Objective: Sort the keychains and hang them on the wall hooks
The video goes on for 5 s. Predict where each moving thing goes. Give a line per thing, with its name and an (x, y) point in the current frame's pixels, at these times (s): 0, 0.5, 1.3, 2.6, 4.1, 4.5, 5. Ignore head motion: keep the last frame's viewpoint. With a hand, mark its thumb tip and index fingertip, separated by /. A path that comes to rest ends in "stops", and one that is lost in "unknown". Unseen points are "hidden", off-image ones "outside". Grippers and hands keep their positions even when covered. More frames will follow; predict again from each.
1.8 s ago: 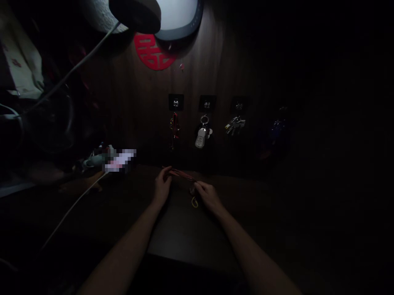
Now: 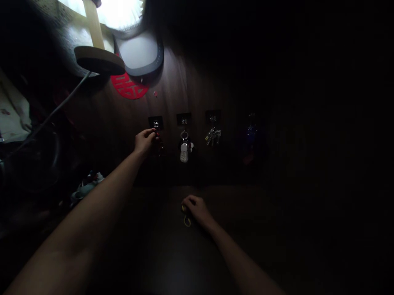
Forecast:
yellow cord keychain: (186, 216) (186, 217) (185, 217) (184, 205) (178, 202) (171, 204) (152, 167)
left hand: (156, 133)/(157, 130) (160, 139)/(156, 138) (160, 169)/(158, 167) (179, 206)/(181, 206) (168, 198)/(170, 196) (163, 195)/(166, 199) (154, 162)/(155, 162)
right hand: (184, 200)/(183, 206) (184, 200)/(183, 207) (183, 200)/(183, 207) (190, 195)/(188, 200) (181, 199)/(179, 197) stops

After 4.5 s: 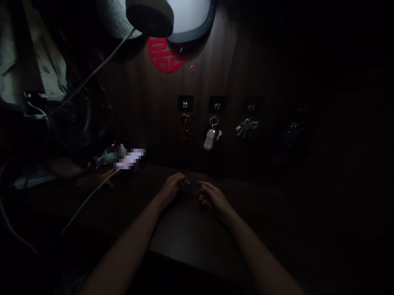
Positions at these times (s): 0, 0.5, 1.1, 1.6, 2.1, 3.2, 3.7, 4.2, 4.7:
yellow cord keychain: (190, 187) (176, 148) (184, 117) (184, 118) (182, 120) (182, 124) stops
left hand: (184, 176)/(185, 181) (179, 143)/(179, 143) (185, 114)/(185, 110) (186, 119)/(185, 116) (183, 125)/(179, 120) (183, 181)/(185, 179) (179, 185)/(184, 183) (162, 168)/(163, 153) (163, 167)/(165, 154)
right hand: (201, 186)/(198, 183) (201, 186)/(198, 183) (199, 189)/(196, 186) (199, 190)/(196, 186) (198, 190)/(196, 186) (200, 189)/(197, 186) (216, 182)/(211, 181) (259, 179)/(262, 163) (253, 179)/(252, 162)

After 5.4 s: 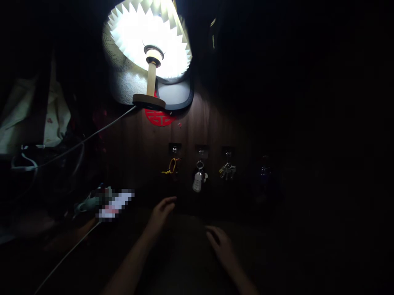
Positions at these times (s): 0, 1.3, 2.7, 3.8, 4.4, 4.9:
yellow cord keychain: (172, 166) (171, 161) hidden hidden (141, 231) (141, 231)
keychain with white fob: (198, 179) hidden (202, 175) (162, 246) stops
left hand: (173, 203)/(174, 197) (173, 165)/(173, 165) (206, 169)/(205, 169) (193, 211)/(191, 203) (243, 167)/(238, 169) unknown
right hand: (208, 231)/(204, 228) (183, 159)/(176, 153) (210, 165)/(203, 154) (247, 177)/(239, 165) (247, 177)/(234, 167) (238, 170)/(230, 158)

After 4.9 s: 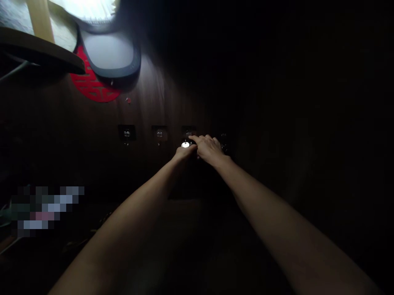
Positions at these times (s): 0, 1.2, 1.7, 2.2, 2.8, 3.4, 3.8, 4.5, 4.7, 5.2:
keychain with white fob: (116, 241) (116, 241) (116, 241) (116, 241) (116, 241) (123, 234) (128, 230) (125, 246) (119, 250) (115, 253)
keychain bunch with blue and red tags: (222, 155) (222, 155) (223, 154) (222, 153) (204, 186) (164, 236) stops
right hand: (197, 150)/(189, 138) (229, 159)/(229, 147) (230, 160)/(224, 151) (233, 150)/(226, 138) (233, 161)/(225, 144) (187, 213)/(178, 196) (178, 223)/(168, 211) (182, 223)/(172, 212) stops

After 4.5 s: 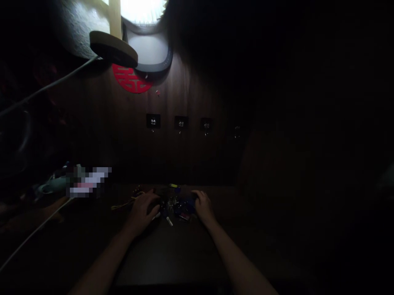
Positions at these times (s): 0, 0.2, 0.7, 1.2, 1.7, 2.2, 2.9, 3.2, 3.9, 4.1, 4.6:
keychain with white fob: (156, 211) (151, 214) (147, 217) hidden hidden hidden (144, 218) stops
left hand: (157, 205)/(159, 199) (148, 198)/(149, 193) (146, 198)/(146, 195) (164, 212)/(165, 205) (168, 213)/(171, 201) (160, 205)/(160, 199) (139, 194)/(140, 191) (150, 188)/(146, 198) (118, 172)/(131, 198) (120, 172)/(132, 198) (138, 190)/(145, 196)
right hand: (198, 201)/(189, 192) (199, 201)/(189, 192) (198, 201)/(190, 192) (198, 200)/(189, 192) (177, 209)/(173, 200) (187, 200)/(183, 192) (192, 196)/(188, 191) (196, 184)/(199, 195) (221, 166)/(209, 192) (221, 167)/(208, 192) (199, 184)/(195, 189)

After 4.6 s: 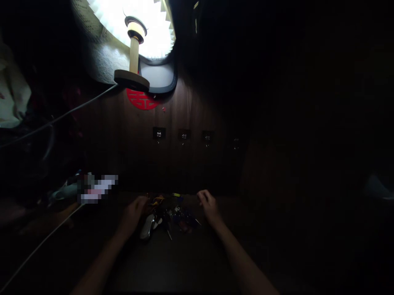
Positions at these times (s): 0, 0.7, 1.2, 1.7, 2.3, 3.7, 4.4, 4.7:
keychain with white fob: (148, 226) (153, 220) hidden hidden hidden hidden hidden hidden
small dark blue keychain: hidden hidden hidden hidden (192, 199) (209, 206) (220, 202) (225, 203)
left hand: (145, 198)/(150, 204) (155, 220)/(158, 213) (150, 216)/(160, 207) (156, 213)/(156, 215) (157, 212)/(158, 214) (158, 213)/(158, 214) (155, 211)/(156, 211) (155, 212)/(155, 211)
right hand: (201, 193)/(197, 198) (193, 217)/(183, 211) (198, 209)/(192, 202) (189, 199)/(184, 196) (194, 199)/(189, 197) (212, 206)/(211, 206) (220, 195)/(219, 196) (226, 194)/(224, 195)

